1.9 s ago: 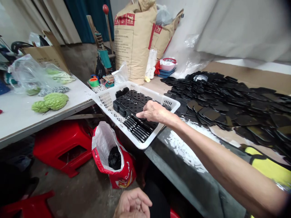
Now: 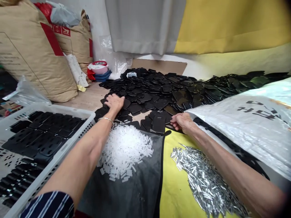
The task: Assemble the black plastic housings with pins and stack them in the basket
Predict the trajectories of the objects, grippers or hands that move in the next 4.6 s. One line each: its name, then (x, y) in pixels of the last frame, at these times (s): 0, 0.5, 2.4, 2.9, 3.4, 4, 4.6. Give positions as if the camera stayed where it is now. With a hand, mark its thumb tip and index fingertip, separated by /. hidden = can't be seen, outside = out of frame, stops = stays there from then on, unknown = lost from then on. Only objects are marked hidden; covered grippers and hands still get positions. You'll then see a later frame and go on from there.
black plastic housing cover: hidden (170, 125) (174, 190) (157, 199) (125, 204) outside outside
small white plastic sleeve: hidden hidden hidden hidden hidden (129, 196) outside
left hand: (125, 97)/(116, 97) (123, 99)/(115, 102) (119, 111)/(114, 110) (130, 135)/(131, 129) (122, 183)/(132, 187) outside/(131, 207) outside
right hand: (169, 116)/(170, 119) (168, 117)/(172, 118) (186, 197)/(188, 204) (166, 210)/(169, 214) (155, 155)/(153, 156) (135, 195)/(134, 200) outside

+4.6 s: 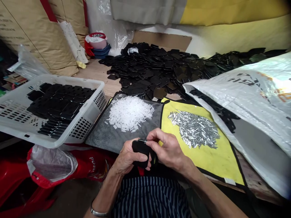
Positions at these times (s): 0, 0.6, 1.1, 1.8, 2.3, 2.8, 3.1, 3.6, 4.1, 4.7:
black plastic housing cover: (141, 153) (151, 174) (161, 160) (160, 156) (146, 167) (153, 173) (154, 166) (153, 162) (141, 141) (143, 140)
black perforated plate: hidden hidden hidden (178, 155) (148, 169) (154, 174) (154, 168) (153, 163) (142, 140) hidden
small metal pin: hidden hidden hidden hidden hidden hidden hidden hidden (182, 131) (146, 137)
left hand: (147, 158)/(146, 148) (157, 180)/(161, 171) (171, 159)/(166, 154) (159, 151)/(166, 148) (150, 157)/(155, 160) (161, 170)/(159, 164) (161, 164)/(158, 161) (160, 160)/(158, 158) (138, 144)/(138, 147) (137, 144)/(140, 146)
right hand: (150, 142)/(149, 144) (160, 159)/(158, 163) (231, 122)/(233, 126) (188, 157)/(190, 158) (151, 160)/(155, 155) (156, 161)/(154, 160) (181, 144)/(177, 143) (190, 138)/(185, 139) (187, 132)/(184, 134) (150, 136)/(147, 137)

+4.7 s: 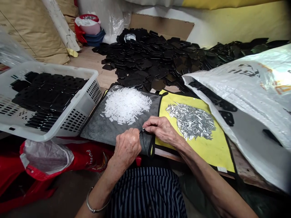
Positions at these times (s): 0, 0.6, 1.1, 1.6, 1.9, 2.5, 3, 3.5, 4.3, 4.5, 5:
black plastic housing cover: (140, 133) (144, 140) (141, 141) (138, 137) (142, 143) (139, 145) (148, 141) (143, 140) (141, 142) (140, 143) (129, 146)
black perforated plate: hidden hidden hidden (138, 137) (143, 143) (139, 145) (149, 141) (144, 140) (141, 142) (140, 143) (130, 146)
small metal pin: hidden hidden hidden hidden hidden hidden (178, 128) (160, 127) (150, 130) (148, 131) (136, 137)
left hand: (134, 137)/(137, 139) (134, 138)/(138, 139) (134, 136)/(136, 139) (145, 138)/(134, 121) (149, 143)/(140, 126) (144, 143)/(137, 127) (154, 137)/(148, 123) (148, 136)/(142, 123) (144, 137)/(138, 125) (142, 138)/(137, 126) (131, 148)/(125, 132)
right hand: (147, 129)/(144, 130) (149, 130)/(141, 130) (146, 134)/(142, 135) (182, 128)/(182, 129) (186, 129)/(183, 131) (188, 122)/(191, 127) (180, 128)/(177, 128) (161, 126)/(162, 127) (154, 131)/(155, 132) (152, 132)/(153, 133) (138, 139)/(142, 135)

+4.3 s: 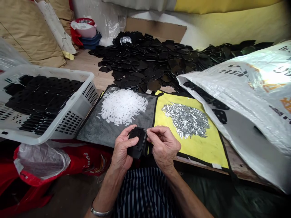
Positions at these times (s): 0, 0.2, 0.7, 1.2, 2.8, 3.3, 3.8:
black plastic housing cover: (137, 142) (136, 143) (127, 146) (115, 155) (28, 125) (20, 126) (12, 127)
black perforated plate: (138, 142) (136, 143) (126, 146) (113, 155) (22, 125) (12, 126) outside
small metal pin: (145, 130) (144, 131) (132, 137) hidden hidden hidden hidden
left hand: (140, 137)/(135, 125) (138, 138)/(133, 126) (127, 148)/(121, 133) (115, 156)/(112, 140) (79, 165)/(86, 160) (84, 164)/(90, 160) (86, 166)/(92, 162)
right hand: (150, 131)/(151, 131) (148, 131)/(149, 132) (134, 139)/(138, 135) (120, 147)/(120, 143) outside unknown

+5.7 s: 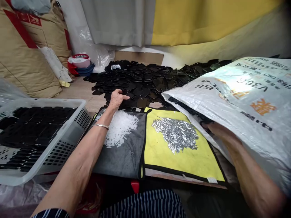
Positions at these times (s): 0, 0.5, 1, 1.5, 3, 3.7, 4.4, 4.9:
black plastic housing cover: (123, 97) (136, 141) (118, 149) (115, 149) (101, 184) (112, 185) (110, 186) (112, 191)
black perforated plate: hidden (179, 128) (134, 147) (127, 156) (101, 183) (112, 184) (111, 185) (112, 190)
small white plastic sleeve: hidden hidden hidden hidden (113, 146) (115, 168) (113, 170) (114, 171)
left hand: (129, 97)/(125, 92) (128, 129)/(145, 132) (108, 141)/(119, 134) (104, 146)/(116, 137) (105, 179)/(107, 175) (118, 186)/(119, 176) (117, 191)/(117, 181) (116, 200)/(122, 178)
right hand: (201, 124)/(204, 127) (179, 128)/(180, 128) (136, 143)/(137, 146) (128, 150)/(131, 152) (116, 148)/(115, 152) (119, 168)/(120, 162) (121, 172)/(116, 172) (116, 170)/(115, 169)

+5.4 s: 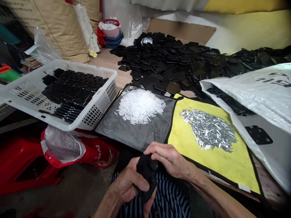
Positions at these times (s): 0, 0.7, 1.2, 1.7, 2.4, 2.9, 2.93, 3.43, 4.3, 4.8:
black plastic housing cover: (147, 176) (145, 164) (150, 160) (155, 136) (161, 133) (163, 132) (162, 132) (163, 132) (153, 129) (156, 143)
black perforated plate: (147, 175) (145, 165) (150, 160) (156, 136) (161, 133) (163, 132) (162, 132) (159, 131) (154, 129) (157, 144)
small metal pin: hidden hidden hidden hidden (176, 132) (170, 129) (169, 129) hidden hidden hidden
left hand: (151, 183)/(158, 165) (148, 157)/(153, 159) (158, 161)/(156, 158) (156, 141)/(154, 143) (153, 136)/(156, 138) (154, 136)/(156, 137) (154, 136)/(156, 137) (155, 139)/(158, 137) (155, 134)/(153, 122) (165, 145)/(154, 129)
right hand: (152, 153)/(145, 155) (145, 155)/(145, 148) (205, 129)/(205, 128) unknown

